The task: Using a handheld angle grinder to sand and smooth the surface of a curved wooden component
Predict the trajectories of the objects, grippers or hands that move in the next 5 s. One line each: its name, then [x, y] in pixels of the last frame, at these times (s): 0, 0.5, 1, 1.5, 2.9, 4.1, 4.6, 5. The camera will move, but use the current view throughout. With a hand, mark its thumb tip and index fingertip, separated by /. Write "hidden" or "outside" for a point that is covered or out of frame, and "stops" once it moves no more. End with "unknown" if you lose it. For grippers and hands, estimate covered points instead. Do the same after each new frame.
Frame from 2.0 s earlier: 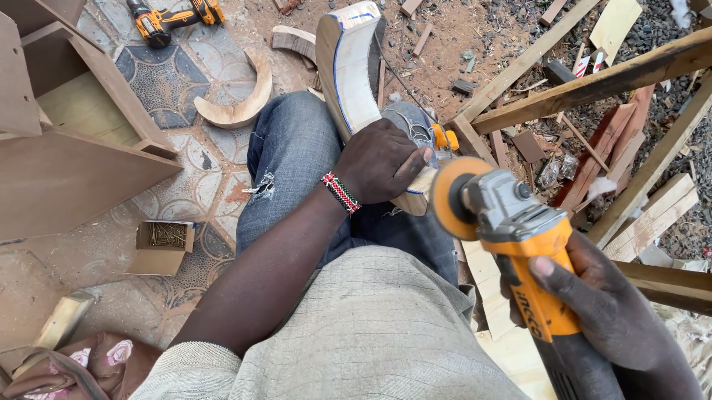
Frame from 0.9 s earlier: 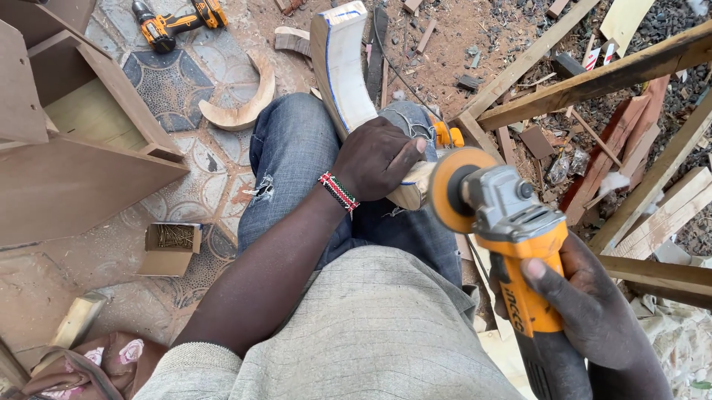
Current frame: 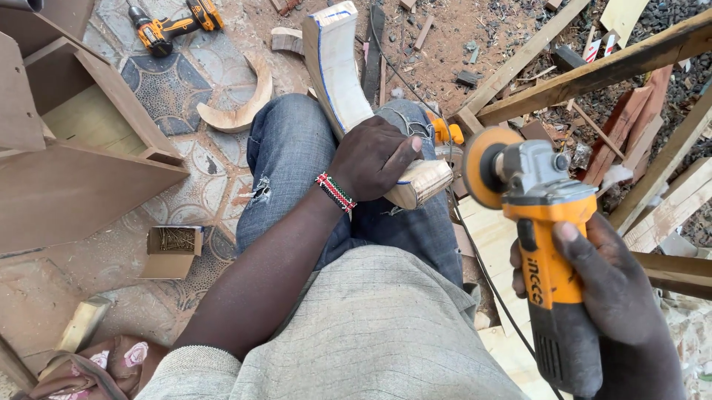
orange angle grinder: [547, 239] [511, 257] [496, 263] [524, 249] [462, 236] [470, 247] [494, 249] [493, 244]
curved wooden piece with blue line: [350, 108] [349, 108] [352, 112] [351, 110] [362, 118] [369, 113] [280, 139] [284, 144]
left hand: [414, 139]/[411, 163] [411, 134]/[413, 160] [409, 137]/[406, 163] [407, 134]/[411, 159] [364, 116]/[353, 82] [346, 77]/[375, 81] [137, 102]/[231, 75] [181, 124]/[205, 113]
right hand: [562, 231]/[531, 212] [521, 263]/[502, 229] [504, 267]/[482, 231] [535, 246]/[514, 226] [455, 251]/[455, 202] [460, 265]/[461, 216] [486, 264]/[486, 222] [487, 258]/[484, 217]

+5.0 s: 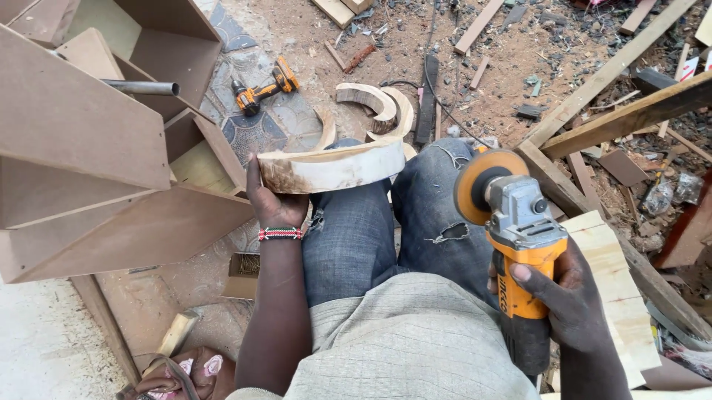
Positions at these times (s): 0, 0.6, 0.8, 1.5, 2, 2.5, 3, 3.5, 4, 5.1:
orange angle grinder: [526, 258] [526, 254] [534, 255] [545, 256] [540, 249] [520, 235] [484, 217] [472, 207] [471, 208] [464, 213]
curved wooden piece with blue line: [330, 169] [362, 157] [356, 161] [264, 47] [376, 157] [390, 134] [382, 131] [381, 128] [390, 126] [387, 125]
left hand: [251, 155]/[270, 147] [339, 159]/[334, 130] [359, 175]/[332, 151] [278, 76]/[317, 20] [321, 137]/[377, 120] [347, 123]/[390, 110] [328, 114]/[354, 103] [329, 101]/[350, 101] [338, 97]/[357, 99] [335, 102]/[367, 98]
right hand: [518, 271]/[518, 231] [521, 263]/[519, 231] [529, 268]/[524, 233] [549, 258]/[545, 226] [535, 252]/[533, 221] [516, 240]/[511, 207] [485, 219]/[477, 200] [475, 208]/[468, 199] [471, 209]/[469, 197] [458, 217]/[465, 197]

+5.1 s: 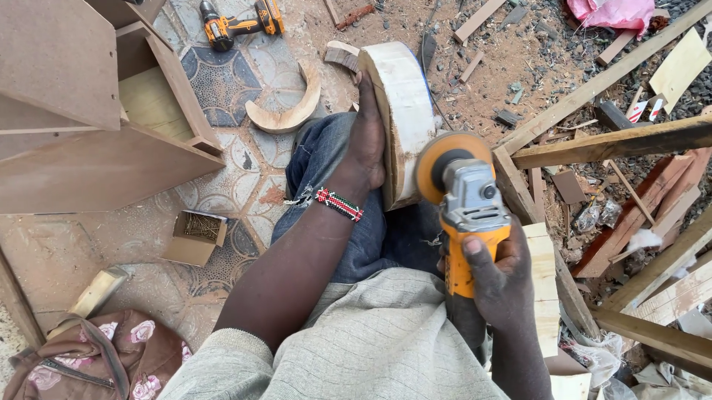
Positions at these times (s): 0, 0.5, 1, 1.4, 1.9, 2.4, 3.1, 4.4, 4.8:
orange angle grinder: [471, 236] [461, 243] [477, 234] [482, 231] [455, 238] [466, 232] [463, 232] [467, 234] [492, 233]
curved wooden piece with blue line: [403, 120] [404, 118] [406, 122] [408, 121] [408, 118] [409, 120] [414, 120] [424, 121] [427, 134]
left hand: [361, 82]/[381, 83] [360, 82]/[384, 84] [364, 82]/[391, 82] [367, 84]/[394, 81] [370, 85]/[394, 88] [372, 88]/[385, 83] [367, 95]/[396, 94] [391, 101]/[420, 97] [394, 103]/[413, 93]
right hand: [468, 240]/[471, 218] [455, 248]/[464, 222] [485, 235]/[478, 217] [490, 231]/[479, 209] [458, 242]/[462, 214] [473, 233]/[468, 219] [478, 231]/[467, 217] [476, 242]/[470, 209] [519, 235]/[489, 210]

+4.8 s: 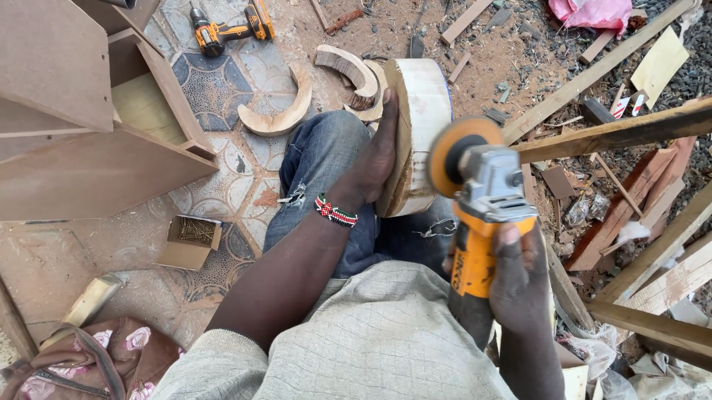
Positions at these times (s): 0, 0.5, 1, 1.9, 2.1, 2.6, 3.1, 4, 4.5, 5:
orange angle grinder: [484, 227] [505, 231] [492, 233] [475, 234] [486, 235] [488, 237] [489, 241] [477, 239] [472, 238] [483, 237]
left hand: [385, 102]/[403, 94] [388, 103]/[405, 95] [390, 105]/[404, 97] [389, 105]/[404, 95] [390, 104]/[406, 97] [390, 105]/[407, 97] [392, 106]/[406, 95] [392, 106]/[405, 98] [393, 106]/[414, 105] [392, 104]/[408, 98]
right hand: [509, 228]/[480, 205] [541, 233]/[501, 211] [517, 235]/[488, 214] [494, 239]/[475, 212] [506, 239]/[489, 212] [508, 240]/[490, 216] [512, 244]/[487, 220] [492, 243]/[483, 215] [489, 246]/[478, 215] [505, 243]/[484, 216]

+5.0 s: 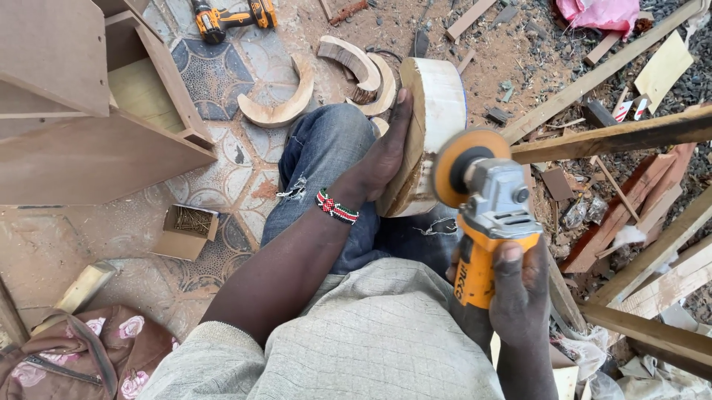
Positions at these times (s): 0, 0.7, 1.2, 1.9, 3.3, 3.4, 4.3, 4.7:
orange angle grinder: [489, 238] [473, 245] [468, 256] [499, 273] [525, 280] [517, 263] [471, 249] [478, 260]
curved wooden piece with blue line: [428, 131] [427, 128] [426, 126] [423, 127] [406, 126] [404, 124] [416, 127] [408, 130]
left hand: [402, 98]/[417, 92] [398, 95]/[414, 92] [392, 90]/[416, 90] [411, 90]/[420, 113] [383, 59]/[381, 40] [382, 45]/[381, 29] [402, 50]/[414, 59] [390, 51]/[424, 68]
right hand: [513, 245]/[491, 216] [488, 250]/[476, 218] [472, 267]/[469, 238] [517, 274]/[496, 247] [515, 295]/[516, 250] [504, 282]/[504, 237] [448, 280]/[469, 222] [455, 291]/[477, 238]

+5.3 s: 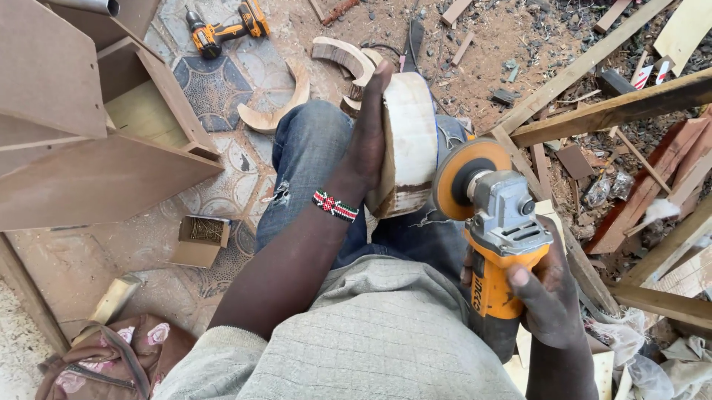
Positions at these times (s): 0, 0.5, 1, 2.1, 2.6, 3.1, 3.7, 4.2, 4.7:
orange angle grinder: [503, 253] [496, 240] [474, 212] [441, 202] [464, 197] [462, 202] [443, 209] [441, 206] [450, 202]
curved wooden piece with blue line: [406, 144] [407, 126] [405, 109] [402, 97] [406, 107] [409, 108] [407, 99] [401, 99] [401, 101]
left hand: [379, 77]/[417, 81] [396, 92]/[382, 53] [362, 49]/[395, 41] [359, 55]/[395, 53] [362, 55]/[384, 30] [362, 55]/[393, 38] [362, 54]/[388, 36] [354, 52]/[386, 49] [351, 54]/[382, 47]
right hand: [508, 271]/[499, 217] [513, 248]/[517, 206] [492, 217]/[510, 178] [447, 212]/[477, 164] [483, 201]/[500, 164] [477, 209]/[495, 170] [451, 217]/[477, 174] [448, 214]/[476, 173] [455, 210]/[481, 171]

